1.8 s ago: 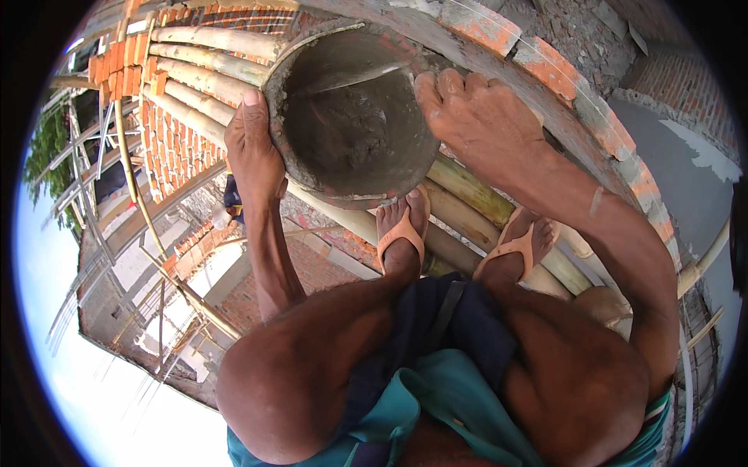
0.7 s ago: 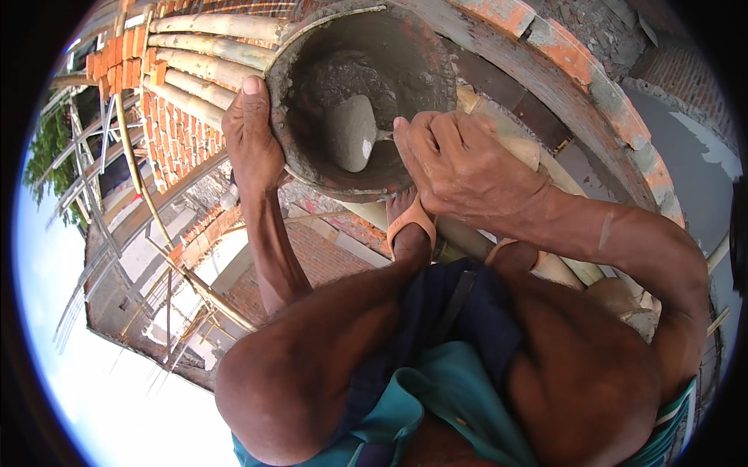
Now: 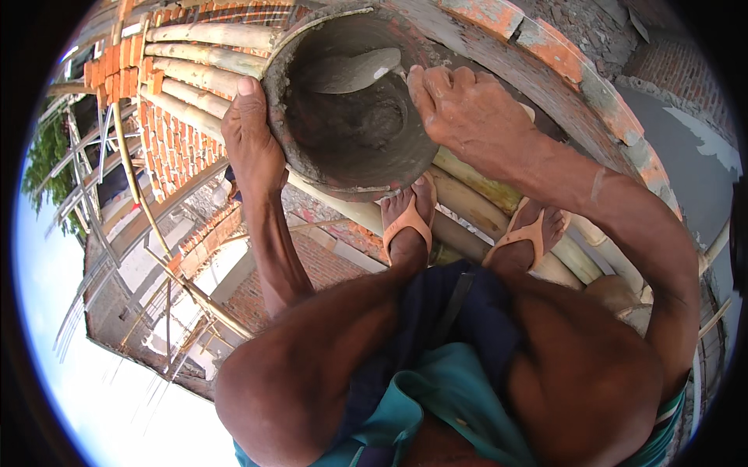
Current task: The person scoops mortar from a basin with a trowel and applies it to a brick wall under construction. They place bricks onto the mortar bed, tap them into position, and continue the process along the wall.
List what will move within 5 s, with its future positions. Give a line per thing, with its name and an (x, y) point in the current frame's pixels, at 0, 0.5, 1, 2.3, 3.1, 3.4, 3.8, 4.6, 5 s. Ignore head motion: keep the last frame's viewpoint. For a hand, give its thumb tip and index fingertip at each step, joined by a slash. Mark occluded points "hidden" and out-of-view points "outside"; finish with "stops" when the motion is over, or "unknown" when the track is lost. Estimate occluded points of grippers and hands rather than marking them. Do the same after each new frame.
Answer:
dark mortar-stained bucket: (353, 100) (346, 99) (364, 101) (360, 99) (360, 127) (343, 116) (358, 120) (354, 129) (350, 128)
steel trowel with wooden handle: (381, 65) (380, 112) (421, 97) (421, 89) (426, 123) (404, 99) (425, 69) (410, 104) (486, 81)
left hand: (242, 78)/(284, 80) (237, 77)/(280, 76) (258, 83)/(303, 101) (260, 84)/(305, 102) (275, 130)/(316, 135) (249, 143)/(296, 136) (300, 134)/(344, 132) (292, 164)/(334, 159) (314, 137)/(356, 134)
right hand: (469, 116)/(460, 90) (447, 128)/(430, 96) (487, 123)/(475, 102) (478, 108)/(470, 85) (467, 143)/(477, 135) (462, 111)/(455, 93) (482, 90)/(479, 75) (469, 113)/(456, 97) (543, 120)/(534, 94)

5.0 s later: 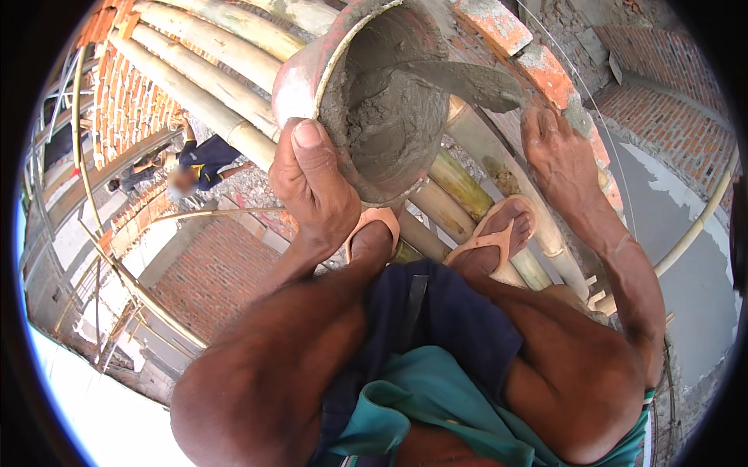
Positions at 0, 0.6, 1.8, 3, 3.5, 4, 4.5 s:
dark mortar-stained bucket: (365, 99) (373, 94) (295, 106) (311, 79) (331, 79) (340, 78) (334, 87)
steel trowel with wooden handle: (491, 89) (452, 52) (477, 108) (458, 74) (369, 83) (388, 62) (386, 74)
left hand: (326, 98)/(363, 108) (328, 99)/(362, 108) (174, 149)/(200, 127) (190, 75)/(228, 89) (226, 48)/(249, 82) (240, 43)/(261, 84) (246, 74)/(273, 107)
right hand: (535, 137)/(535, 112) (500, 111)/(499, 90) (511, 142)/(520, 151) (494, 122)/(508, 108) (431, 122)/(429, 104) (441, 117)/(441, 98) (424, 106)/(429, 101)

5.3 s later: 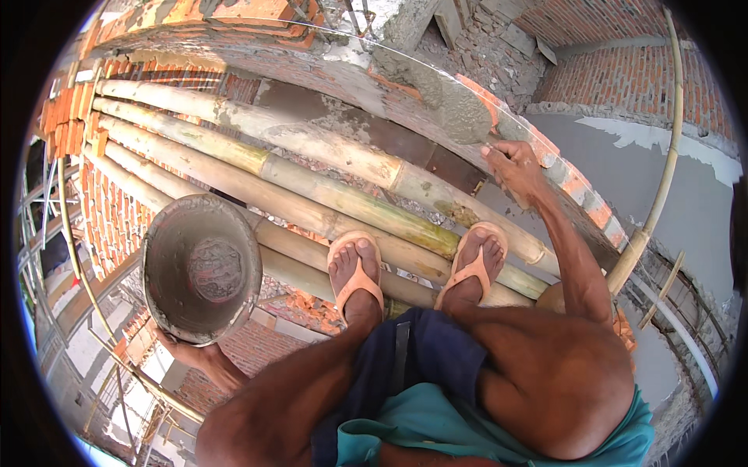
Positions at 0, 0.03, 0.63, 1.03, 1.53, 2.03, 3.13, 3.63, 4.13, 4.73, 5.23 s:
dark mortar-stained bucket: (201, 269) (197, 275) (249, 299) (267, 276) (257, 274) hidden hidden hidden hidden hidden hidden
steel trowel with wooden handle: (473, 124) (480, 122) (502, 98) (486, 118) (450, 115) (456, 122) (504, 211) (616, 378) (651, 387) (690, 271) (431, 147)
tan mortar bucket with wire handle: hidden hidden hidden hidden (592, 317) (592, 317) (592, 317) (597, 339) (615, 316) (524, 257) (226, 241)
left hand: (158, 325)/(160, 306) (163, 332)/(164, 315) (228, 315)/(229, 305) (231, 282)/(235, 273) (225, 269)/(231, 263) (223, 263)/(230, 260) (266, 139)/(286, 112) (605, 342)/(588, 336) (633, 389)/(630, 379) (570, 351)/(568, 335) (201, 267)/(230, 250)
right hand: (477, 154)/(485, 170) (487, 148)/(494, 162) (512, 132)/(519, 132) (493, 148)/(483, 162) (465, 132)/(449, 148) (468, 143)/(452, 159) (519, 264)/(527, 261) (606, 380)/(595, 367) (643, 397)/(626, 397) (660, 349)/(606, 341) (442, 242)/(446, 237)

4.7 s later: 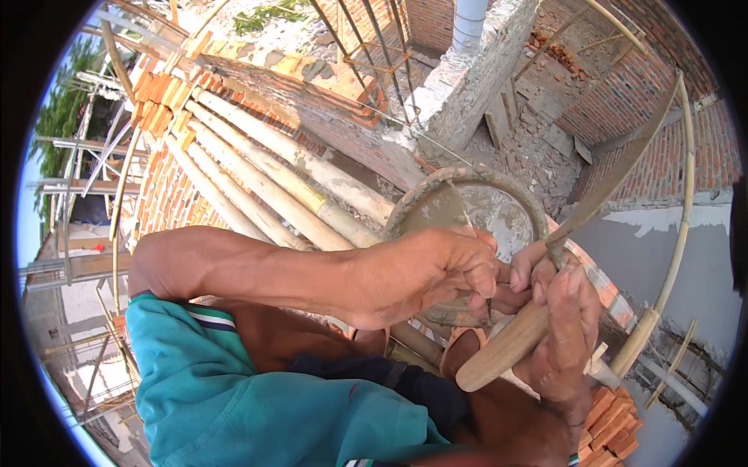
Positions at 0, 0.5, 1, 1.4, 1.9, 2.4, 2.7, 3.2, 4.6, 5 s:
steel trowel with wooden handle: (579, 216) (429, 191) (341, 168) (336, 208) (341, 220) (338, 205) (464, 185) (524, 189) (511, 185) (543, 214)
tan mortar bucket with wire handle: (467, 239) (296, 219) (301, 214) stops
left hand: (492, 283)/(498, 285) (279, 221)/(296, 227) (229, 195)/(241, 196) (268, 265)/(290, 250) (261, 271)/(287, 253) (196, 297)/(205, 282) (149, 204)/(182, 175) (442, 180)/(437, 187) (456, 173)/(461, 173) (439, 182)/(435, 188)
right hand: (570, 274)/(534, 294) (427, 245)/(436, 256) (389, 179)/(392, 164) (354, 227)/(374, 219) (359, 227)/(381, 224) (372, 213)/(395, 219) (516, 199)/(526, 216) (542, 205)/(548, 212) (533, 200)/(540, 200) (568, 224)/(576, 230)

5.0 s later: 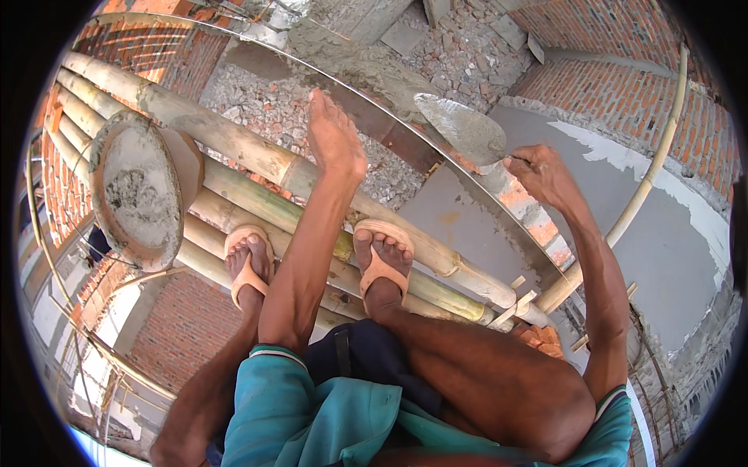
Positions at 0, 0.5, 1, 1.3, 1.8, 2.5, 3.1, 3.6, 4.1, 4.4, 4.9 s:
steel trowel with wooden handle: (477, 138) (476, 128) (481, 138) (470, 144) (474, 137) (466, 116) (486, 136) (397, 145) (434, 152) (489, 170) (126, 138)
left hand: (313, 93)/(318, 94) (356, 124)/(351, 116) (351, 141)/(348, 127) (356, 146)/(351, 132) (365, 163)/(358, 142) (383, 201)/(386, 171) (201, 366)/(195, 323) (214, 430)/(221, 396) (207, 388)/(217, 351) (113, 317)/(105, 284) (104, 234)/(127, 206)
right hand: (511, 162)/(521, 169) (512, 148)/(527, 156) (513, 154)/(527, 163) (501, 147)/(510, 170) (513, 140)/(523, 162) (486, 103)/(487, 127) (512, 135)/(524, 159) (394, 170)/(409, 172) (425, 163)/(429, 168) (477, 204)/(481, 208) (168, 126)/(166, 111)

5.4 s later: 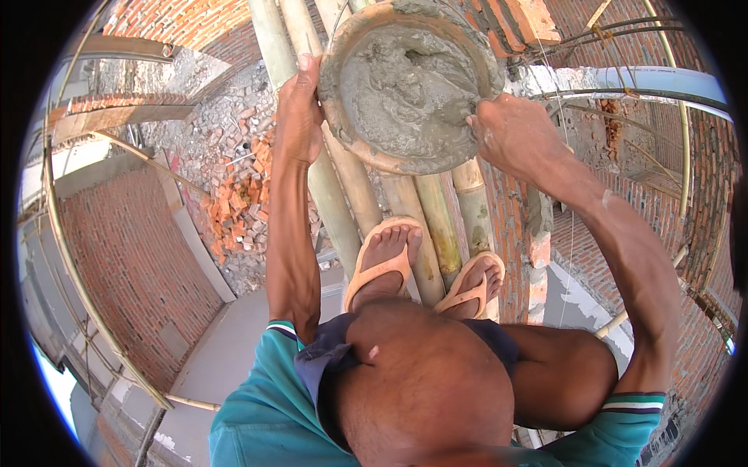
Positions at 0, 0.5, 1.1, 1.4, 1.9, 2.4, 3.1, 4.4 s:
steel trowel with wooden handle: (453, 99) (451, 110) (509, 199) (522, 270) (540, 264) (547, 270) (523, 266) (514, 285)
left hand: (303, 52)/(334, 56) (324, 66)/(333, 62) (258, 110)/(254, 105) (261, 116)/(254, 113) (267, 127)/(254, 127) (285, 135)/(259, 132) (300, 136)/(271, 131) (307, 134)/(272, 129)
right hand: (484, 126)/(487, 122) (483, 120)/(511, 152) (536, 235)/(535, 267) (524, 298)/(513, 316) (535, 276)/(537, 280) (533, 291)/(529, 294) (515, 285)/(502, 294) (508, 306)/(513, 306)

